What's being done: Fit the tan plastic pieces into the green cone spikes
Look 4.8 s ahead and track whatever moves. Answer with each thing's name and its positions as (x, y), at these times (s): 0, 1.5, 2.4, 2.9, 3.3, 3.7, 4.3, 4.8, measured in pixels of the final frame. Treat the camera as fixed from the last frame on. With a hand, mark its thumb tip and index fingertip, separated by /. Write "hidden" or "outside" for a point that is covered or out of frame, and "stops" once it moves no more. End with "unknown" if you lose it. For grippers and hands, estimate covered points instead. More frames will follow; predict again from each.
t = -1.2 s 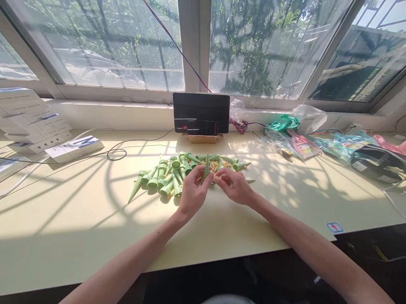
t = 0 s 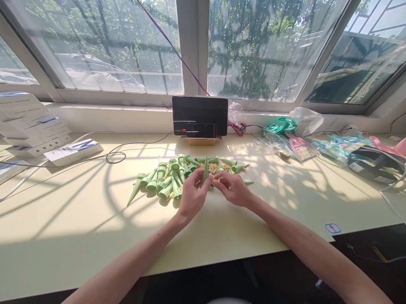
green cone spike: (206, 171) (215, 186) (239, 167) (237, 172) (239, 167) stops
left hand: (215, 176)/(212, 175) (222, 188)/(221, 182) (230, 206)/(229, 213) (228, 206)/(225, 215) (228, 207)/(224, 216) (227, 205)/(220, 215) stops
right hand: (214, 183)/(216, 184) (220, 174)/(224, 180) (244, 156)/(246, 162) (238, 163)/(240, 168) (248, 154)/(248, 158) (226, 175)/(227, 178) (221, 185)/(222, 182) (223, 186)/(222, 184)

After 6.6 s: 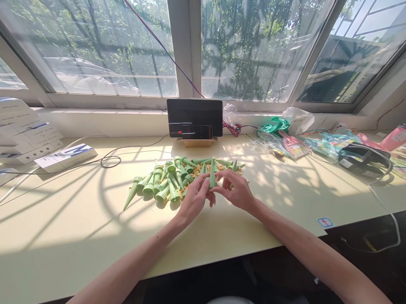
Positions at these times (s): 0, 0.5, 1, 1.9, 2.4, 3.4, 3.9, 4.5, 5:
green cone spike: (213, 175) (206, 173) (201, 168) (197, 163) (198, 164) (203, 169) (205, 170) (208, 174) (209, 174)
left hand: (211, 178)/(214, 175) (207, 175)/(212, 176) (200, 172)/(207, 171) (195, 170)/(201, 167) (195, 172)/(203, 167) (202, 172)/(208, 172) (205, 173)/(210, 174) (208, 176)/(213, 177) (211, 176)/(214, 177)
right hand: (212, 188)/(215, 179) (216, 182)/(217, 177) (222, 176)/(221, 177) (207, 198)/(199, 201) (208, 197)/(201, 198) (217, 172)/(220, 180) (218, 172)/(220, 174) (218, 173)/(218, 172) (217, 172)/(222, 174)

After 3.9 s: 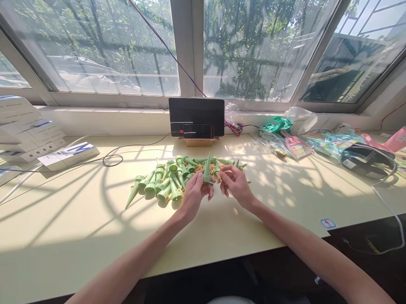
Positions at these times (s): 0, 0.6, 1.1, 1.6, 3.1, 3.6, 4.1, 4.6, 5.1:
left hand: (206, 172)/(212, 174) (210, 175)/(214, 177) (213, 175)/(215, 177) (214, 177)/(211, 179) (216, 177)/(213, 176) (216, 179)/(214, 175) (215, 176)/(211, 175) stops
right hand: (220, 172)/(222, 174) (219, 172)/(219, 172) (219, 172)/(224, 173) (220, 173)/(225, 175) (217, 176)/(225, 178) (218, 176)/(226, 180) (219, 175)/(221, 178) (220, 175)/(220, 179) (219, 176)/(222, 182)

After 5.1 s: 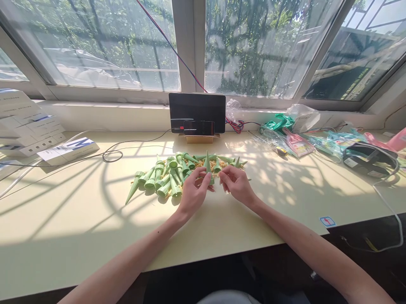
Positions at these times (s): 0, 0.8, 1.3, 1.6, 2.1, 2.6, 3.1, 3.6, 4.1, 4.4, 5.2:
right hand: (219, 173)/(222, 179) (218, 174)/(218, 180) (219, 172)/(222, 185) (218, 173)/(217, 176) (217, 175)/(211, 170) (217, 175)/(219, 187) (218, 174)/(219, 184) (216, 180)/(213, 177) (218, 176)/(218, 181) (220, 174)/(224, 186) (217, 178)/(213, 169)

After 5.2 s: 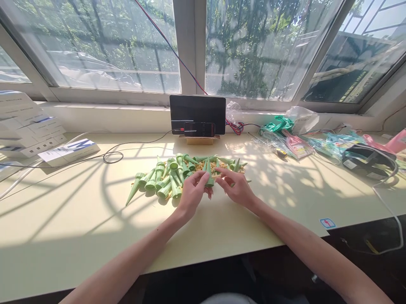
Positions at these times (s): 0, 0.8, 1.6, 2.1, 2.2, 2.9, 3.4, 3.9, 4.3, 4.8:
left hand: (212, 172)/(212, 177) (216, 176)/(213, 173) (209, 171)/(210, 178) (212, 173)/(211, 178) (213, 174)/(211, 177) (217, 181)/(216, 175) (211, 172)/(212, 180) (211, 172)/(211, 182) (213, 173)/(213, 180) (216, 177)/(214, 171)
right hand: (217, 179)/(213, 170) (218, 176)/(220, 189) (214, 181)/(214, 177) (215, 180)/(217, 185) (216, 179)/(223, 190) (219, 172)/(224, 193) (215, 178)/(213, 177) (215, 180)/(212, 180) (217, 178)/(223, 192) (218, 174)/(221, 191)

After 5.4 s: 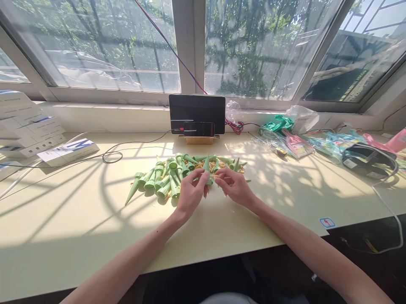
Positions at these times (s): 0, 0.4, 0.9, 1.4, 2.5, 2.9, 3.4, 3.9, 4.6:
green cone spike: (207, 171) (209, 171) (212, 171) (215, 170) (207, 170) (208, 171) (212, 169) (206, 170) (211, 172)
left hand: (210, 171)/(210, 174) (212, 172)/(211, 176) (214, 175)/(213, 174) (215, 178)/(215, 173) (210, 171)/(211, 174) (212, 172)/(211, 175) (213, 177)/(215, 171) (210, 171)/(209, 176) (214, 175)/(213, 180)
right hand: (215, 179)/(216, 177) (215, 180)/(219, 181) (217, 178)/(221, 185) (219, 173)/(225, 187) (216, 179)/(214, 179) (216, 179)/(216, 184) (217, 175)/(220, 186) (216, 179)/(216, 178) (218, 178)/(223, 187)

